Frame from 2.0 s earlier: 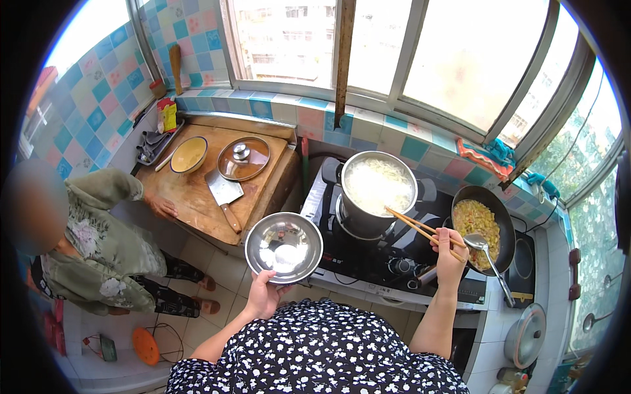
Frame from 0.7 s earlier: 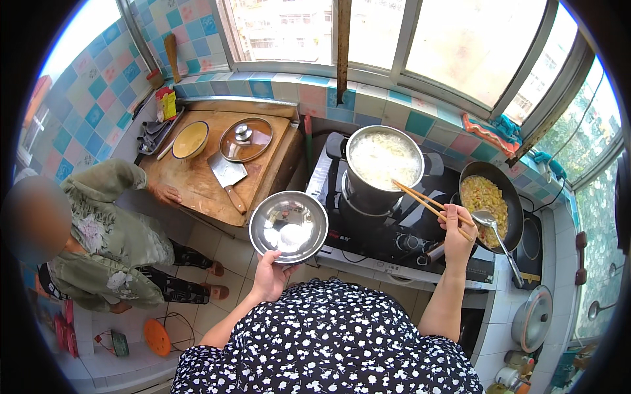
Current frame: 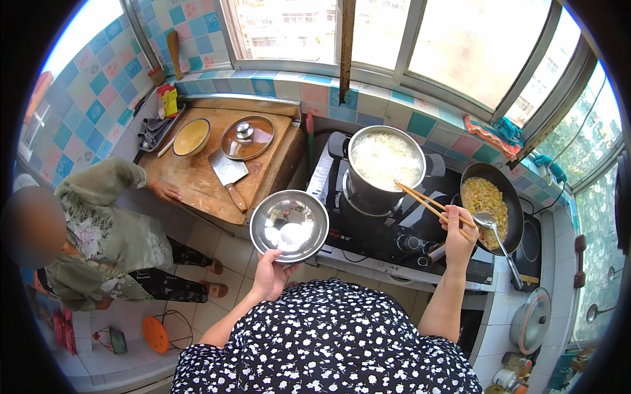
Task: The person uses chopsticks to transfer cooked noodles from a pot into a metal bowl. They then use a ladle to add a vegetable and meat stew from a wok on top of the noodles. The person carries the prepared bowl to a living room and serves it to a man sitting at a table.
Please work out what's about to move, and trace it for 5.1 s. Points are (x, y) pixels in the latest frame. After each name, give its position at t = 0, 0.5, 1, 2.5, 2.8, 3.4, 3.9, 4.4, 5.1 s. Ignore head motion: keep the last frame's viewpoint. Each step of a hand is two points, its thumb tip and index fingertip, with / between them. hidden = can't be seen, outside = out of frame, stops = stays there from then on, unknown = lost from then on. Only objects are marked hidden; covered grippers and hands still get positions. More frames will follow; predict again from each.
stainless steel bowl: (289, 226) (288, 225) (289, 224) (287, 224) (287, 223) (295, 219) (322, 210) (312, 212) (316, 204)
pair of wooden chopsticks: (434, 208) (435, 208) (450, 182) (432, 165) (419, 168) (427, 195) (317, 225) (311, 233) (316, 224)
left hand: (279, 251)/(282, 241) (278, 251)/(279, 240) (278, 250)/(280, 240) (276, 251)/(277, 241) (276, 249)/(278, 239) (279, 241)/(288, 233) (298, 228)/(312, 224) (291, 230)/(305, 226) (294, 222)/(305, 215)
right hand: (454, 206)/(447, 209) (454, 205)/(447, 208) (469, 177)/(465, 179) (456, 162)/(446, 165) (441, 159)/(434, 163) (436, 203)/(441, 203) (326, 266)/(325, 252) (406, 254)/(405, 237) (350, 268)/(364, 236)

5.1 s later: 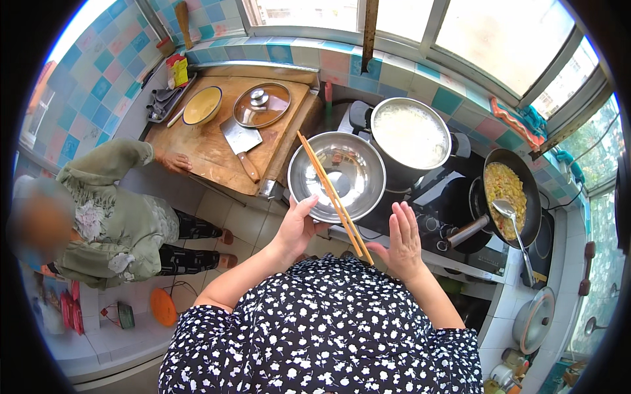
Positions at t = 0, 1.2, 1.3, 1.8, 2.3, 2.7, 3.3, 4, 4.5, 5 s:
stainless steel bowl: (336, 176) (325, 176) stops
pair of wooden chopsticks: (335, 198) (437, 142) (441, 143) (448, 141) (447, 167) (443, 159) (468, 128) (465, 136) (463, 141) (449, 135)
cooked noodles: (410, 135) (410, 135) (410, 135) (406, 136) (407, 140) (405, 138) (418, 120) (410, 136) stops
left hand: (313, 195)/(323, 188) (307, 198)/(309, 188) (304, 197)/(314, 191) (302, 195)/(313, 190) (297, 189)/(311, 182) (298, 187)/(310, 181) (302, 187)/(316, 180) (303, 188)/(310, 178) (301, 186)/(315, 180) (298, 191)/(312, 185)
right hand: (370, 245)/(387, 213) (438, 133)/(439, 137) (440, 133)/(445, 139) (461, 126)/(446, 138) (464, 163)/(447, 163) (465, 164)/(450, 160) (497, 142)/(482, 138) (492, 123)/(476, 133) (473, 132)/(472, 137) (458, 123)/(448, 130)

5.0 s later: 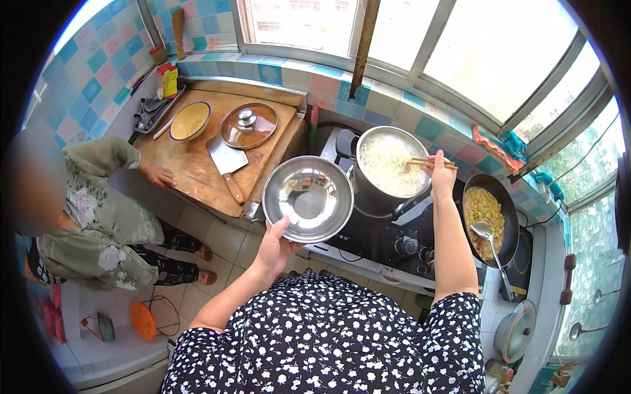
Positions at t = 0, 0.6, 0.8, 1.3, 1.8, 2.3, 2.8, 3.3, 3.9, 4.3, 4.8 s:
stainless steel bowl: (308, 198) (306, 196) (310, 195) (323, 185) (342, 174) (374, 161) (383, 150) (371, 149) (367, 165) (374, 167) (379, 162)
pair of wooden chopsticks: (430, 163) (421, 192) (422, 187) (446, 155) (474, 121) (510, 59) (454, 160) (454, 161) (449, 116) (492, 66) (460, 145)
cooked noodles: (391, 163) (390, 166) (388, 166) (400, 148) (421, 123) (456, 71) (381, 152) (372, 148) (368, 164) (373, 166) (379, 162)
left hand: (284, 216)/(296, 211) (283, 213)/(296, 207) (285, 211)/(299, 205) (294, 197)/(308, 192) (312, 174)/(315, 174) (346, 146)/(350, 158) (355, 129)/(362, 144) (334, 125)/(348, 142) (330, 148)/(344, 158) (342, 149)/(351, 159) (350, 143)/(359, 159)
right hand: (439, 151)/(429, 158) (441, 192)/(427, 192) (443, 192)/(430, 191) (475, 168)/(459, 167) (508, 142)/(492, 138) (559, 106)/(544, 99) (485, 137)/(468, 149) (476, 160)/(462, 158) (493, 135)/(473, 132) (549, 106)/(528, 96) (494, 121)/(478, 134)

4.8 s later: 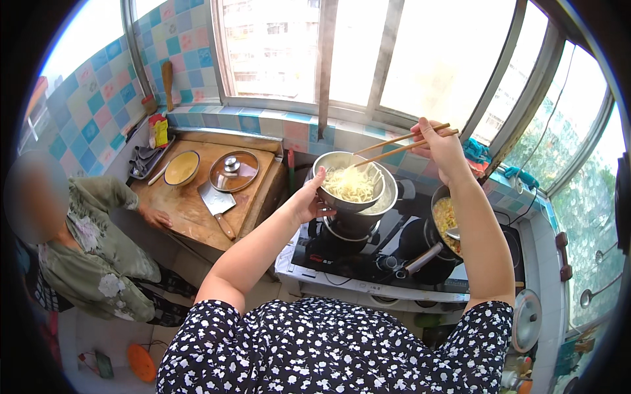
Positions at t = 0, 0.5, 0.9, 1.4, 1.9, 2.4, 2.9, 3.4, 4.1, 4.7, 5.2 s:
stainless steel bowl: (348, 181) (343, 180) (340, 190) (338, 189) (342, 189) (338, 173) (327, 176) (292, 181) (293, 181) (293, 180) (301, 181)
pair of wooden chopsticks: (402, 144) (413, 180) (384, 150) (398, 112) (418, 88) (407, 207) (417, 177) (383, 196) (390, 201) (388, 196) (412, 160)
cooked noodles: (349, 184) (344, 184) (340, 195) (339, 194) (343, 193) (340, 177) (329, 180) (294, 185) (295, 186) (295, 184) (303, 186)
left hand: (322, 168)/(331, 183) (311, 164)/(323, 179) (308, 177)/(320, 191) (309, 176)/(318, 187) (313, 175)/(324, 188) (305, 165)/(320, 176) (294, 171)/(310, 180) (261, 180)/(278, 185) (261, 181)/(279, 187) (262, 179)/(280, 184) (270, 176)/(289, 185)
right hand: (422, 117)/(414, 132) (433, 172)/(422, 175) (424, 151)/(410, 155) (450, 124)/(433, 126) (469, 80)/(450, 88) (420, 198)/(411, 203) (448, 178)/(434, 179) (385, 185)/(388, 191) (407, 189)/(391, 198) (417, 202)/(399, 200) (446, 169)/(427, 168)

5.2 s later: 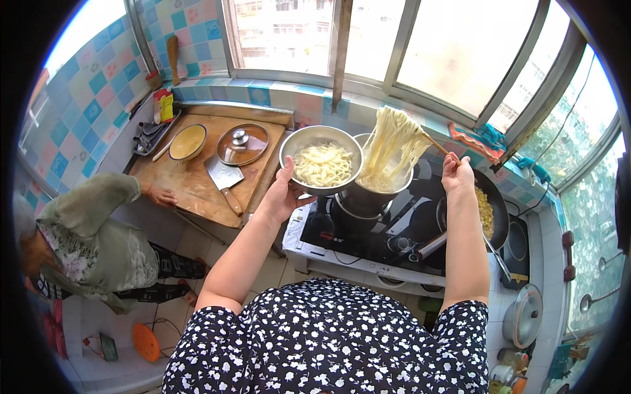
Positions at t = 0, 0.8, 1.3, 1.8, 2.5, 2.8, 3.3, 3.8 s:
stainless steel bowl: (320, 161) (362, 156) (366, 149) (352, 141) (349, 162) (353, 162) (358, 161) (357, 153)
pair of wooden chopsticks: (434, 143) (486, 35) (416, 129) (432, 162) (409, 106) (427, 63) (445, 30) (466, 167)
cooked noodles: (322, 165) (362, 160) (366, 151) (352, 142) (350, 163) (353, 163) (359, 162) (357, 156)
left hand: (287, 156)/(307, 164) (335, 145)/(338, 157) (340, 133)/(344, 146) (321, 125)/(333, 140) (315, 150)/(329, 160) (322, 149)/(335, 161) (329, 148)/(340, 160) (326, 140)/(337, 152)
right hand: (468, 157)/(449, 153) (524, 63)/(517, 57) (431, 102)/(420, 124) (451, 157)/(442, 156) (452, 119)/(438, 119) (480, 81)/(465, 80) (503, 44)/(488, 45) (498, 162)/(487, 163)

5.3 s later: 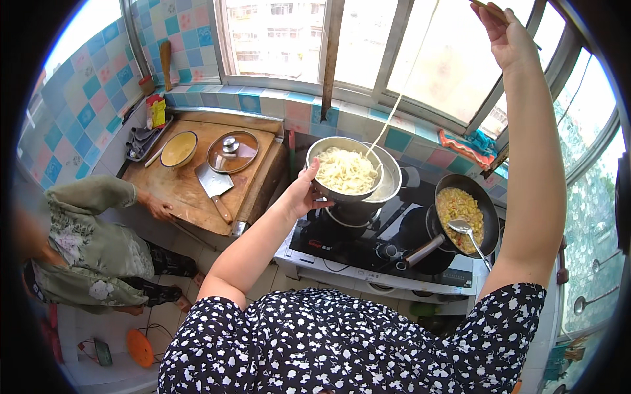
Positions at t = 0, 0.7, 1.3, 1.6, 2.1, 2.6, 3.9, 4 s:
stainless steel bowl: (344, 168) (341, 153) (314, 161) (311, 164) (313, 163) (320, 166) (359, 155) (351, 160)
pair of wooden chopsticks: (495, 14) (416, 186) (406, 182) (396, 194) (406, 175) (428, 139) (422, 140) (417, 148)
cooked noodles: (345, 170) (342, 154) (315, 164) (312, 167) (314, 166) (320, 168) (359, 156) (351, 161)
left hand: (315, 157)/(326, 169) (308, 142)/(324, 154) (279, 156)/(295, 162) (276, 160)/(294, 165) (278, 159)/(297, 164) (286, 160)/(304, 169) (327, 140)/(340, 154) (321, 144)/(333, 157)
right hand: (508, 12)/(490, 10) (444, 181)/(435, 182) (418, 168)/(406, 177) (419, 183)/(402, 190) (438, 186)/(422, 184) (469, 157)/(451, 153) (451, 115)/(432, 134) (453, 120)/(437, 139)

